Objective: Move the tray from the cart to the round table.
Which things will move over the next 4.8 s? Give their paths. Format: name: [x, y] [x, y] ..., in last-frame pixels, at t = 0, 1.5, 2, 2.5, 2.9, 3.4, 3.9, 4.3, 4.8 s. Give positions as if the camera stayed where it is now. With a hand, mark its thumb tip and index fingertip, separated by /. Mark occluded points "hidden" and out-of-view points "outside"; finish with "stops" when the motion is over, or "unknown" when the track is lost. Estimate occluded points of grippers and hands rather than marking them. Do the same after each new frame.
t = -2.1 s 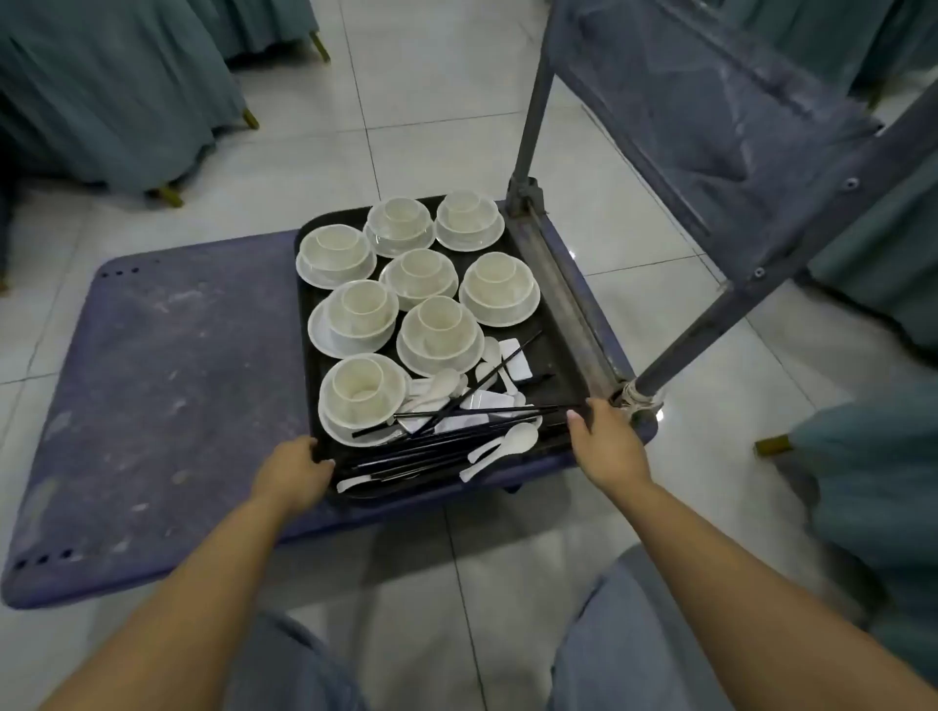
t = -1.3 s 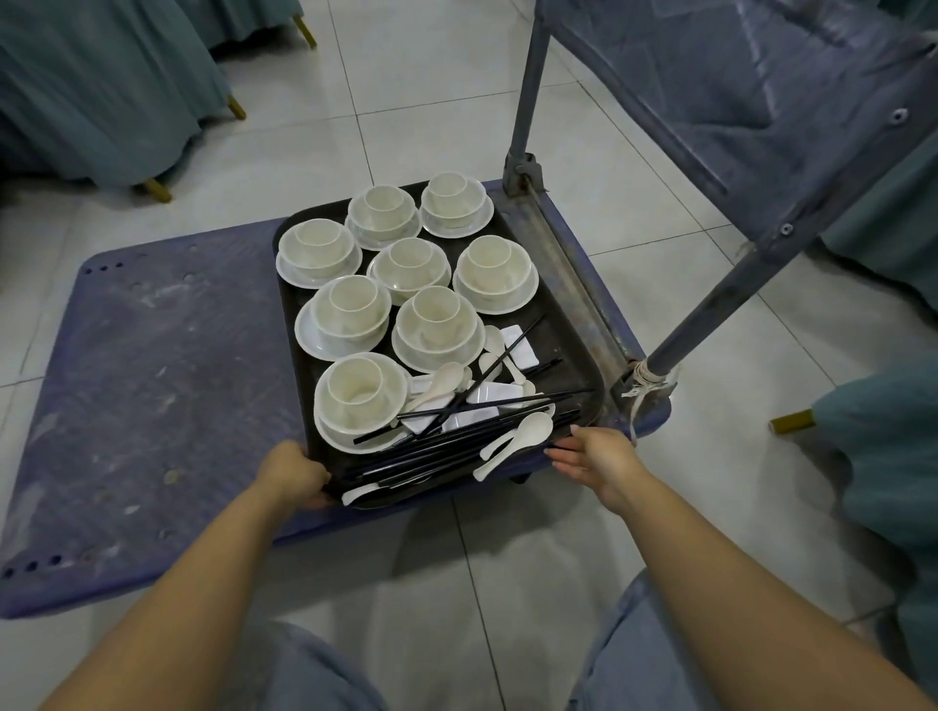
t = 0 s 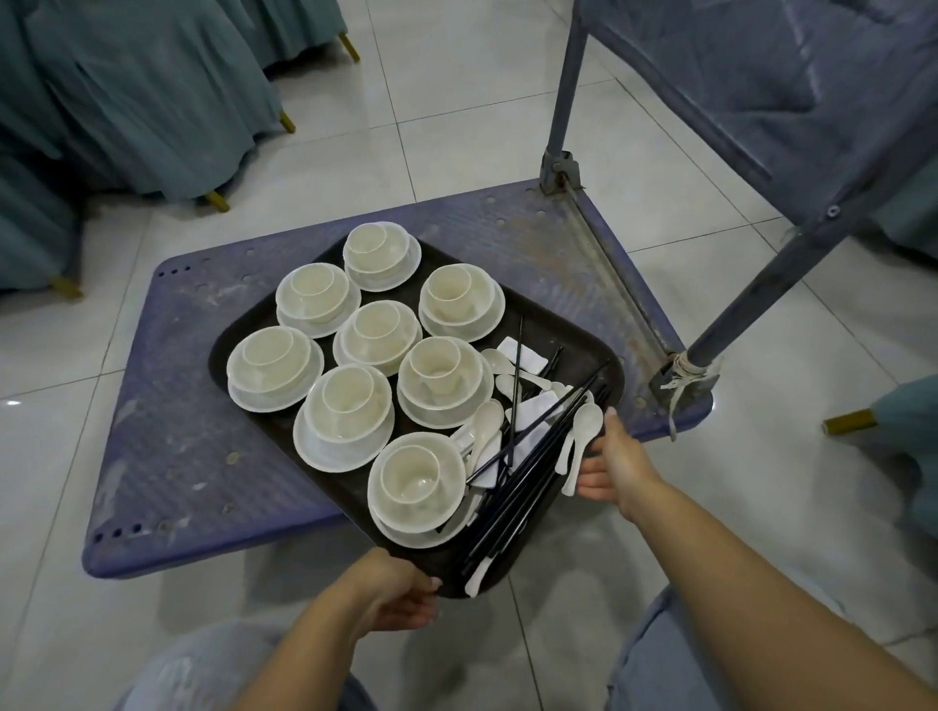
dark serving tray: [418, 399] [430, 407] [420, 408] [425, 427] [428, 431] [415, 426] [416, 444] [378, 445] [130, 362]
white bowl with saucer: [418, 488] [452, 497] [449, 496] [484, 510] [494, 513] [485, 514] [501, 528] [481, 520] [402, 504]
small white cup: [410, 478] [448, 484] [446, 485] [484, 500] [495, 503] [488, 504] [503, 519] [483, 511] [406, 483]
white soup spoon: [582, 438] [603, 426] [599, 426] [605, 410] [615, 406] [610, 401] [607, 390] [574, 363] [575, 65]
left hand: [435, 590]/[433, 592] [249, 464]/[252, 474] [268, 443]/[266, 441] [280, 505]/[279, 499] [185, 469]/[186, 478] [219, 411]/[218, 405] [206, 432]/[206, 439] [127, 461]/[133, 462] outside
right hand: [607, 411]/[578, 448] [595, 443]/[591, 461] [601, 444]/[592, 454] [613, 435]/[614, 443] [608, 438]/[615, 436] [599, 394]/[609, 414] [585, 401]/[606, 409] [559, 381]/[560, 387] [540, 177]/[556, 198]

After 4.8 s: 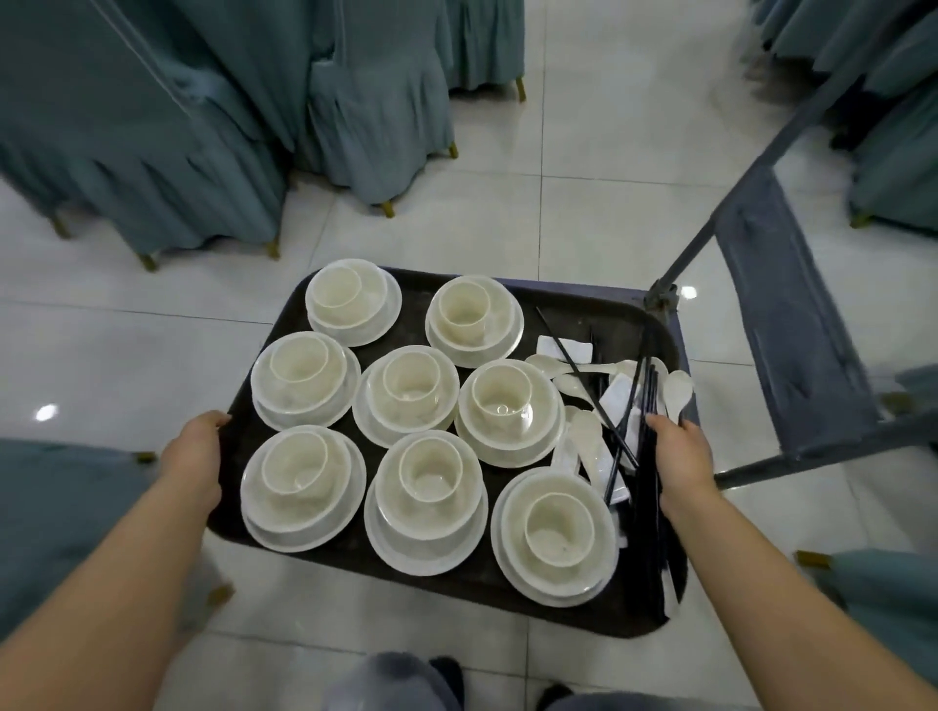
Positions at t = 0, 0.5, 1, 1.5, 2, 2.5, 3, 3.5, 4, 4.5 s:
dark serving tray: [457, 440] [287, 404] outside hidden hidden hidden hidden hidden hidden hidden
white bowl with saucer: [555, 538] [532, 604] hidden hidden hidden hidden hidden hidden hidden hidden
small white cup: [558, 531] [535, 556] hidden hidden hidden hidden hidden hidden hidden hidden
white soup spoon: [676, 397] [705, 224] [263, 248] outside hidden hidden hidden hidden hidden hidden
left hand: [229, 416]/[231, 427] outside unknown
right hand: [646, 416]/[650, 412] [697, 240]/[677, 258] outside/[216, 70] unknown

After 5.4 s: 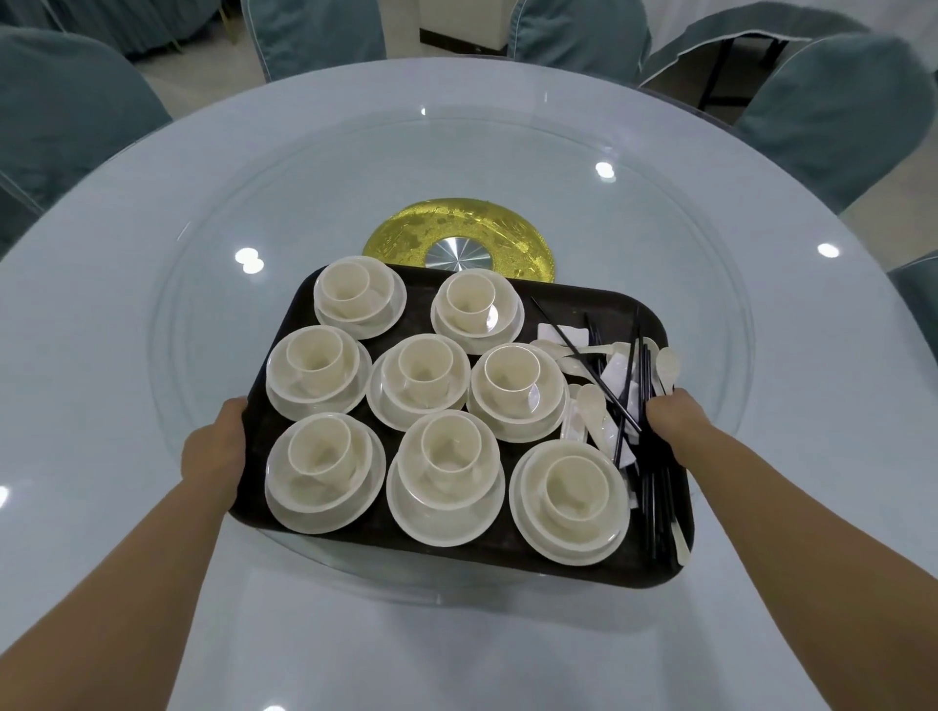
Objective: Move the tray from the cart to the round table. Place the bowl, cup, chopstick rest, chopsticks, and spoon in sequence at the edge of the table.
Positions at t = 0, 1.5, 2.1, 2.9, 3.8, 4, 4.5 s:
white bowl with saucer: [570, 501] [577, 529] [581, 515] [575, 526] [388, 709] outside outside
small white cup: [575, 491] [580, 515] [579, 504] [582, 512] [405, 691] outside outside
white soup spoon: [668, 371] [670, 393] stops
left hand: [245, 401]/[255, 437] [453, 476]/[455, 454] [520, 551]/[519, 533] [525, 568]/[521, 563] outside outside outside
right hand: [656, 413]/[657, 405] [704, 512]/[697, 492] [629, 507]/[626, 505] [628, 540]/[608, 525] [460, 698]/[442, 670] outside outside/[375, 660]

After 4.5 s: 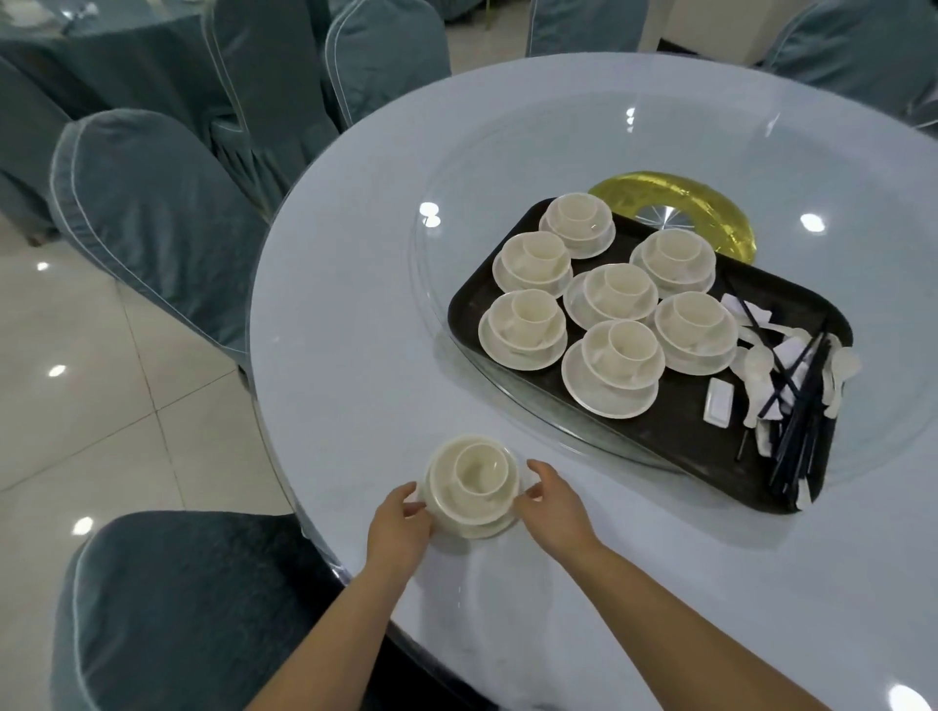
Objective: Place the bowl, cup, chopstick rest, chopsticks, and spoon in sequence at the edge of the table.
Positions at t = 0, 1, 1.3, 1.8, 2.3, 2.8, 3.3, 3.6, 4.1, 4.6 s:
small white cup: [481, 472] [566, 458] [574, 471] [563, 453] stops
pair of black chopsticks: hidden hidden hidden hidden hidden [808, 411] [808, 405] [803, 419] [792, 441] [802, 425]
left hand: [425, 515]/[415, 486] [455, 494]/[429, 505] [459, 505]/[420, 491] [454, 497]/[423, 483] [526, 415]/[519, 394] [649, 433]/[652, 418] [664, 438]/[672, 424] [668, 445]/[677, 434] [741, 453]/[745, 452] [801, 457]/[812, 460]
right hand: [519, 497]/[526, 461] [545, 479]/[575, 433] [557, 493]/[585, 445] [551, 478]/[581, 416] [718, 441]/[726, 424] [794, 444]/[807, 459] [792, 430]/[805, 449] [791, 437]/[811, 458] [771, 452]/[771, 466] [810, 458]/[780, 459]

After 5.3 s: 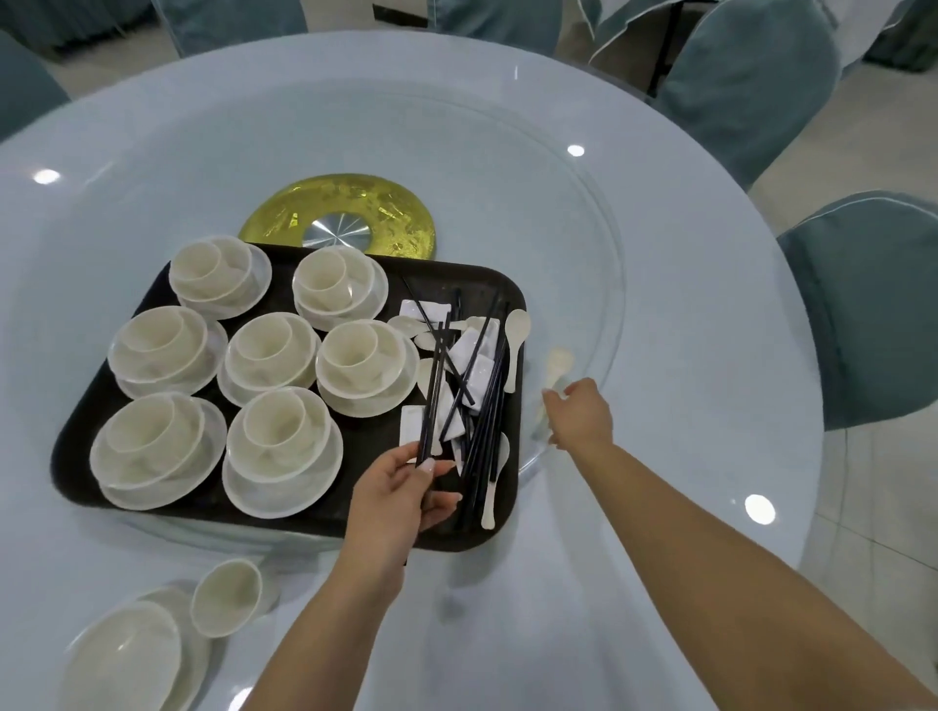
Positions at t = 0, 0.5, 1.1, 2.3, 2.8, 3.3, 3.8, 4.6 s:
pair of black chopsticks: [429, 422] [389, 443] [297, 512] [417, 430] [421, 423] [427, 430] [431, 453] [318, 645]
white soup spoon: [554, 377] [516, 361] [384, 459] stops
white rectangular chopstick rest: [412, 425] [412, 425] [412, 425] [412, 425] [413, 424] [410, 425] [406, 422] [275, 670]
left hand: [426, 459]/[427, 444] [392, 478]/[391, 450] [288, 557]/[296, 540] [250, 649]/[265, 637] [233, 624]/[247, 606] [236, 621]/[254, 606] [230, 623]/[247, 611] [250, 695]/[258, 688]
right hand: [545, 389]/[565, 396] [505, 390]/[508, 400] [383, 468]/[394, 498] [414, 451]/[415, 461] [406, 441]/[428, 441] [407, 450]/[425, 451] [396, 446]/[408, 444] [320, 677]/[286, 658]

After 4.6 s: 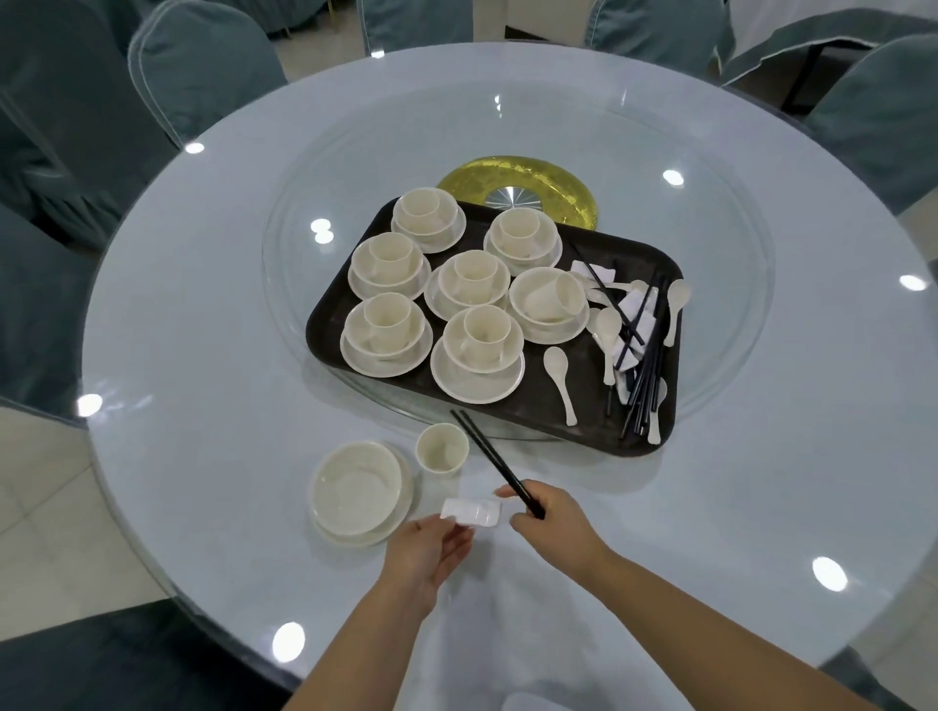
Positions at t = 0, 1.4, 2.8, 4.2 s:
pair of black chopsticks: [520, 491] [504, 569] [490, 561] [501, 529]
left hand: [454, 523]/[460, 520] [473, 517]/[447, 499] [466, 518]/[443, 487] [560, 401]/[563, 406]
right hand: [515, 519]/[494, 496] [495, 559]/[503, 568] [490, 552]/[498, 558] [635, 367]/[635, 371]

